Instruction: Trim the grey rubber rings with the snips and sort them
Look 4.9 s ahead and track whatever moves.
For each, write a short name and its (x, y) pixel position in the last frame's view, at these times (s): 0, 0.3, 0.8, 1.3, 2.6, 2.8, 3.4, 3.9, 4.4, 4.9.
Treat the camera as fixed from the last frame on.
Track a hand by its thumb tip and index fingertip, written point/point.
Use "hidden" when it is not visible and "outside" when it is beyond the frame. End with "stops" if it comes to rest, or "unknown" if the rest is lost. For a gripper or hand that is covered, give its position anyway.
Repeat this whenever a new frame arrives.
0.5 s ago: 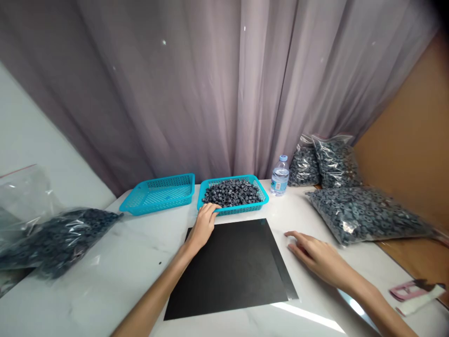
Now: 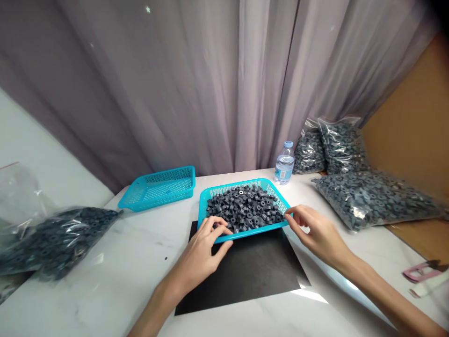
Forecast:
handful of grey rubber rings: hidden hidden hidden hidden hidden hidden (238, 196) (229, 185) (220, 183) (213, 184)
left hand: (228, 240)/(231, 238) (226, 208)/(228, 207) (243, 198)/(243, 200) (238, 196)/(239, 201) (262, 215)/(250, 189) (259, 214)/(254, 199) (247, 196)/(243, 194) (237, 183)/(234, 187) (226, 179)/(225, 183) (220, 181)/(220, 186)
right hand: (289, 220)/(288, 219) (283, 233)/(280, 217) (290, 233)/(282, 227) (291, 235)/(283, 228) (291, 237)/(282, 232) (290, 237)/(282, 232) (288, 236)/(282, 232) (289, 236)/(281, 229) (289, 233)/(281, 226) (290, 229)/(281, 221)

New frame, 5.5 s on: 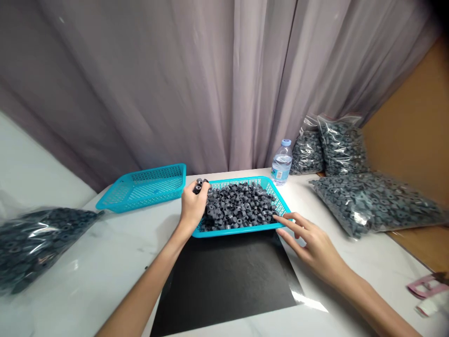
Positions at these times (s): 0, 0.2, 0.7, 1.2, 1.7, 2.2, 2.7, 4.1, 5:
turquoise basket of grey rings: (238, 206) (238, 206) (237, 198) (234, 195) (234, 193) (234, 193) (234, 193) (234, 193) (230, 193)
handful of grey rubber rings: (200, 186) (200, 187) (198, 187) (236, 221) (235, 230) (237, 233) (236, 232) (231, 248) (232, 248)
single grey rubber ring: hidden hidden hidden hidden (241, 285) (238, 275) (238, 268) (232, 283) (232, 283)
left hand: (208, 183)/(206, 192) (208, 185)/(205, 193) (206, 183)/(206, 191) (242, 218)/(238, 218) (237, 230)/(235, 226) (239, 235)/(237, 228) (240, 240)/(236, 219) (229, 256)/(235, 232) (229, 239)/(227, 221)
right hand: (284, 231)/(275, 218) (288, 230)/(275, 217) (278, 216)/(271, 213) (272, 209)/(267, 201) (258, 256)/(254, 239) (241, 278)/(243, 279) (245, 269)/(245, 274) (248, 259)/(251, 264) (258, 227)/(253, 204)

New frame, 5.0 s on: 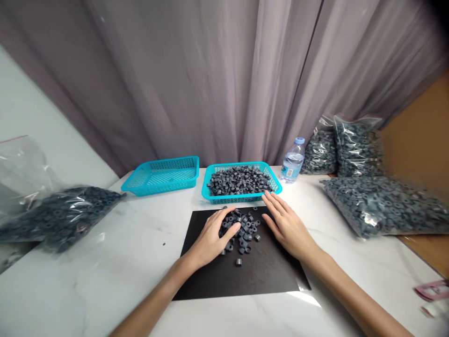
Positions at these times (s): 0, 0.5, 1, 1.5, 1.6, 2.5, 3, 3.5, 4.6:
left hand: (238, 225)/(236, 209) (233, 218)/(235, 211) (223, 208)/(229, 210) (231, 209)/(236, 205) (231, 211)/(237, 207) (227, 212)/(230, 215) (236, 219)/(244, 217) (237, 222)/(235, 224) (229, 212)/(229, 217)
right hand: (265, 216)/(262, 194) (259, 205)/(255, 190) (261, 212)/(252, 197) (260, 215)/(252, 210) (260, 215)/(254, 212) (260, 215)/(260, 217) (261, 215)/(259, 218) (261, 215)/(261, 218) (262, 215)/(264, 217)

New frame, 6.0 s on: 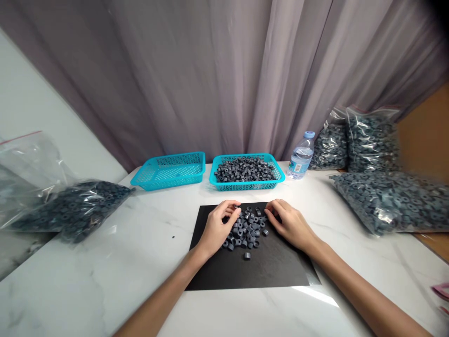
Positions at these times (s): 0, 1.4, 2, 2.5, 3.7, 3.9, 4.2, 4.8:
left hand: (241, 210)/(240, 207) (229, 199)/(237, 208) (240, 211)/(241, 208) stops

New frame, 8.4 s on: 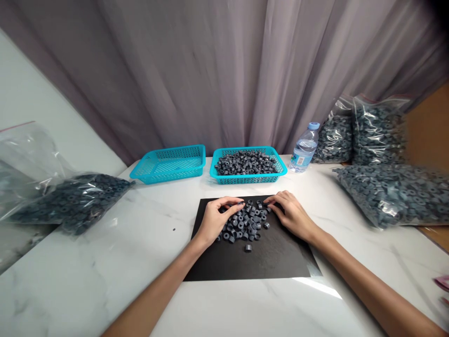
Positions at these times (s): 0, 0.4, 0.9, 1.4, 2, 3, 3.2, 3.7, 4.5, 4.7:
left hand: (243, 205)/(242, 203) (244, 204)/(243, 202) (243, 203)/(240, 204) (241, 201)/(239, 203) (238, 200)/(239, 206) (222, 204)/(220, 208) (221, 208)/(221, 208) (220, 209)/(222, 207) (220, 202)/(217, 209) (220, 203)/(217, 210)

